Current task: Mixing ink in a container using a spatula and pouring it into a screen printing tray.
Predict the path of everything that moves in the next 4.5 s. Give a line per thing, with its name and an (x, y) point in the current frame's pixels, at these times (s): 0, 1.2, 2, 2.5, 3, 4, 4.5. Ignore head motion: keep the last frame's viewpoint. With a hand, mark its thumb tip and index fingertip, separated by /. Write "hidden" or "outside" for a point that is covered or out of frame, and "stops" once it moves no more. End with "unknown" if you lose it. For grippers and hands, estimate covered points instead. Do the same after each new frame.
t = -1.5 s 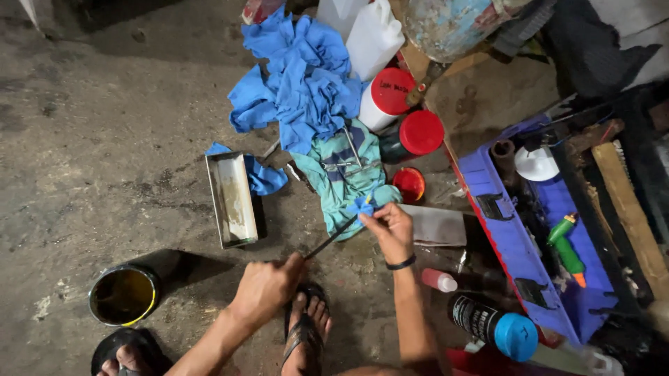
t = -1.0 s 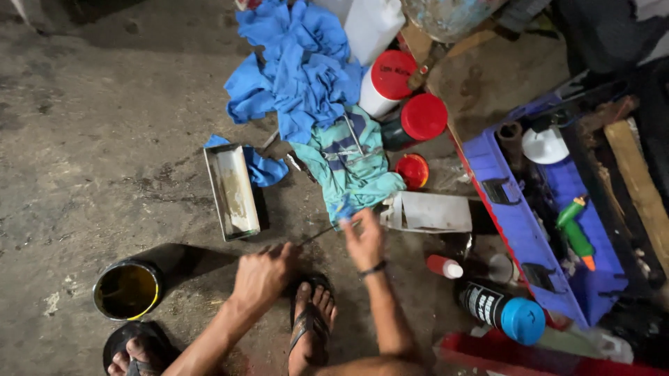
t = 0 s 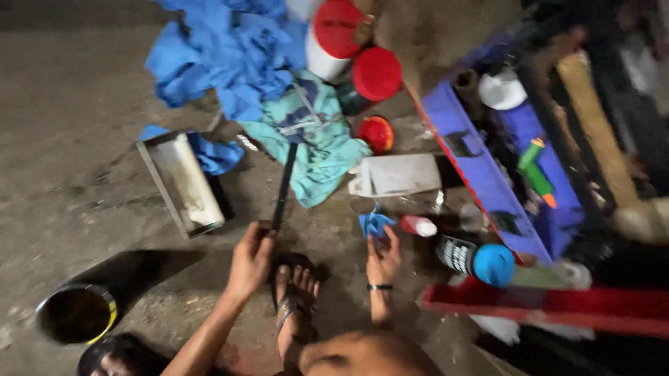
black ink jar: (84, 307) (84, 307) (141, 325) (210, 235) (201, 237) (191, 252) (190, 256)
long black spatula: (284, 190) (345, 206) stops
metal screen printing tray: (182, 184) (193, 180) (198, 214) stops
left hand: (273, 236)/(276, 233) outside/(114, 367) (178, 364)/(134, 285) (213, 349)/(173, 322) (197, 346)/(182, 338) (183, 354)/(166, 352) (172, 362)/(158, 360)
right hand: (369, 237)/(383, 231) (231, 200)/(244, 197) (200, 341)/(185, 255) (268, 229)/(223, 192) (264, 223)/(202, 200) (247, 230)/(191, 220) (245, 236)/(190, 222)

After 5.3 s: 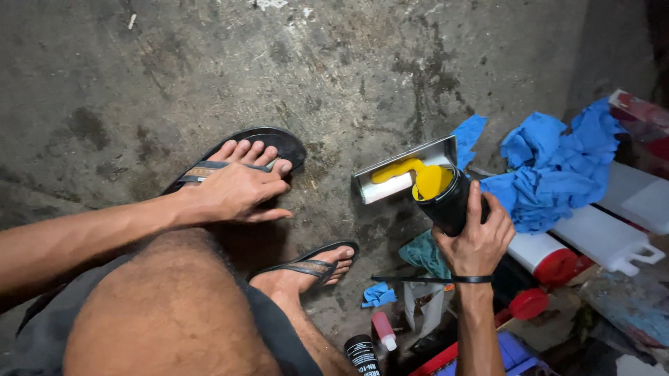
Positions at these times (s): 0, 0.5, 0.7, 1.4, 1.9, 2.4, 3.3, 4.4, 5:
black ink jar: (447, 197) (465, 193) (454, 197) (414, 216) (429, 209) (464, 197) (422, 208) (430, 221) (435, 236)
left hand: (287, 208)/(274, 183) (287, 209)/(273, 183) (289, 209)/(276, 181) (287, 207)/(275, 182) (287, 208)/(281, 185) (287, 211)/(280, 188) (429, 243)/(405, 199) (429, 258)/(406, 217) (417, 269)/(417, 218)
right hand: (442, 223)/(474, 183) (456, 219)/(494, 179) (447, 223)/(483, 183) (414, 241)/(438, 199) (430, 233)/(456, 193) (455, 223)/(497, 183) (406, 247)/(450, 215) (477, 178)/(435, 183) (471, 256)/(449, 246)

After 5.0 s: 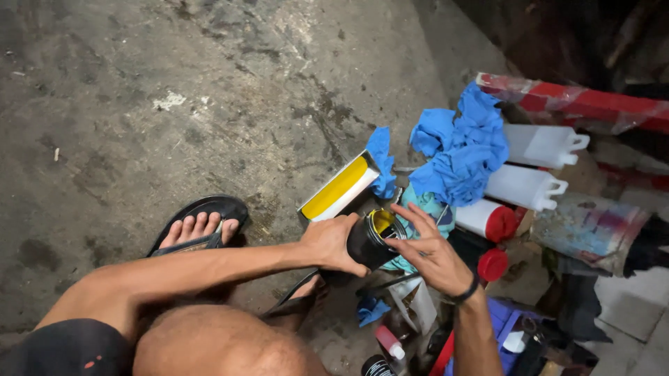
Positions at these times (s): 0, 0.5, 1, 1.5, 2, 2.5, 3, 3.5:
black ink jar: (374, 238) (395, 230) (389, 219) (389, 211) (381, 211) (375, 208) (372, 209) (368, 210)
left hand: (367, 272)/(357, 229) (370, 258)/(385, 199) (345, 235)/(394, 181) (356, 236)/(387, 175) (353, 239)/(380, 177) (346, 237)/(372, 178) (340, 236)/(371, 178) (336, 235)/(366, 178)
right hand: (398, 244)/(382, 242) (408, 285)/(422, 246) (386, 294)/(414, 252) (379, 294)/(413, 237) (375, 278)/(415, 224) (360, 276)/(393, 241) (369, 271)/(390, 246) (370, 257)/(390, 237)

